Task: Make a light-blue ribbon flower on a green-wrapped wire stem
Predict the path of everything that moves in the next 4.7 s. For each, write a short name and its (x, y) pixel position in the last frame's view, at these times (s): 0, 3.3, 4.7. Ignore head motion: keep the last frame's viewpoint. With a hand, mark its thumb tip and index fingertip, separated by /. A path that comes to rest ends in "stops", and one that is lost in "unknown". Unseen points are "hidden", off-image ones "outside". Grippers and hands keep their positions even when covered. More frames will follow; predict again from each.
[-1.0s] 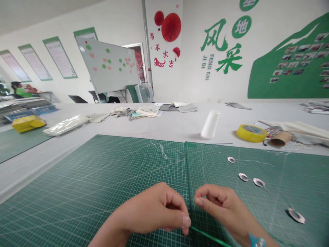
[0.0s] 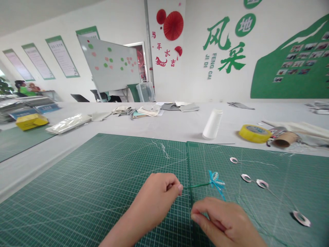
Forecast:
light-blue ribbon flower on green stem: (210, 183) (214, 171) (202, 246)
left hand: (180, 186)/(178, 198) (183, 181)/(183, 193) (191, 242)/outside
right hand: (195, 211)/(193, 222) (196, 209)/(195, 220) (197, 205)/(202, 217)

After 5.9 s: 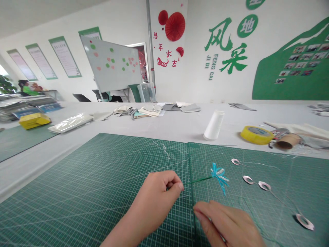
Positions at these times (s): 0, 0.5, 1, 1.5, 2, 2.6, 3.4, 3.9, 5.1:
light-blue ribbon flower on green stem: (212, 177) (215, 172) (252, 240) (228, 246) (214, 184) (216, 177) outside (222, 246) (211, 185)
left hand: (181, 184)/(180, 196) (184, 184)/(184, 193) (194, 222)/(198, 236) (178, 230)/(186, 246) (180, 188)/(182, 202) (184, 183)/(183, 193) (197, 224)/(197, 238) (180, 222)/(178, 236) (182, 187)/(172, 201)

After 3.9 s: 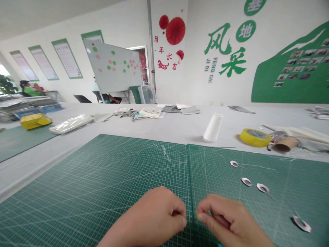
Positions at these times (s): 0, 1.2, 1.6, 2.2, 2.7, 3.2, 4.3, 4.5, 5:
light-blue ribbon flower on green stem: (219, 245) (209, 185) (194, 176) (203, 167) (225, 179) (237, 187) (234, 183) stops
left hand: (179, 222)/(177, 235) (181, 188)/(171, 201) (173, 179)/(167, 192) (177, 175)/(171, 190) (194, 188)/(193, 204) (206, 198)/(203, 216) (202, 198)/(199, 221) (201, 199)/(198, 220) (202, 200)/(196, 221)
right hand: (196, 211)/(199, 225) (198, 208)/(191, 211) (208, 196)/(203, 198) (214, 210)/(207, 193) (196, 207)/(189, 188) (208, 200)/(205, 198) (207, 199)/(203, 201) (207, 201)/(203, 204) (207, 203)/(202, 205)

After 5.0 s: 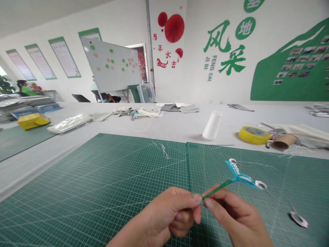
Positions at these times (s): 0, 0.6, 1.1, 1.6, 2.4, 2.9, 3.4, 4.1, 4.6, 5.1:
light-blue ribbon flower on green stem: (232, 181) (229, 176) (230, 177) (234, 179) (232, 176) outside (215, 226) (209, 181) (213, 176) (218, 174)
left hand: (200, 198)/(194, 219) (197, 195)/(193, 215) (198, 189)/(196, 215) (204, 193)/(203, 215) (200, 193)/(198, 203) (197, 241)/outside (176, 207)/(170, 223) (179, 186)/(177, 197) (181, 182)/(182, 190) (184, 183)/(184, 192)
right hand: (206, 201)/(200, 203) (205, 200)/(198, 198) (202, 195)/(200, 208) (205, 195)/(200, 201) (203, 193)/(198, 200) (197, 211)/(199, 223) (202, 204)/(203, 216) (200, 209)/(194, 213) unknown

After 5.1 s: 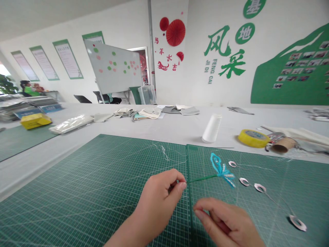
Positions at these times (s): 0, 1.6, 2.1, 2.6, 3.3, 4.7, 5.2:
light-blue ribbon flower on green stem: (217, 176) (207, 193) (206, 181) (212, 179) (235, 194) (210, 185) (220, 182)
left hand: (184, 184)/(184, 193) (176, 193)/(170, 206) (177, 184)/(176, 196) (180, 186)/(179, 198) (191, 197)/(193, 210) (177, 188)/(175, 202) (185, 189)/(185, 200)
right hand: (197, 209)/(195, 218) (199, 212)/(195, 217) (199, 210)/(193, 213) (200, 210)/(195, 214) (197, 201)/(196, 211) unknown

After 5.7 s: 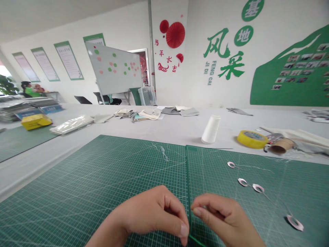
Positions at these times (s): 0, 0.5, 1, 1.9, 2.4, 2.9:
light-blue ribbon flower on green stem: (198, 242) (200, 240) (205, 183) (216, 175) (252, 235) hidden
left hand: (187, 233)/outside (172, 224)/(174, 239) (175, 185)/(172, 199) (184, 185)/(182, 197) (192, 220)/(193, 231) (180, 239)/outside
right hand: (192, 206)/(191, 215) (195, 207)/(193, 216) (197, 210)/(191, 212) (197, 206)/(191, 209) (195, 205)/(194, 216) (196, 218)/(196, 231)

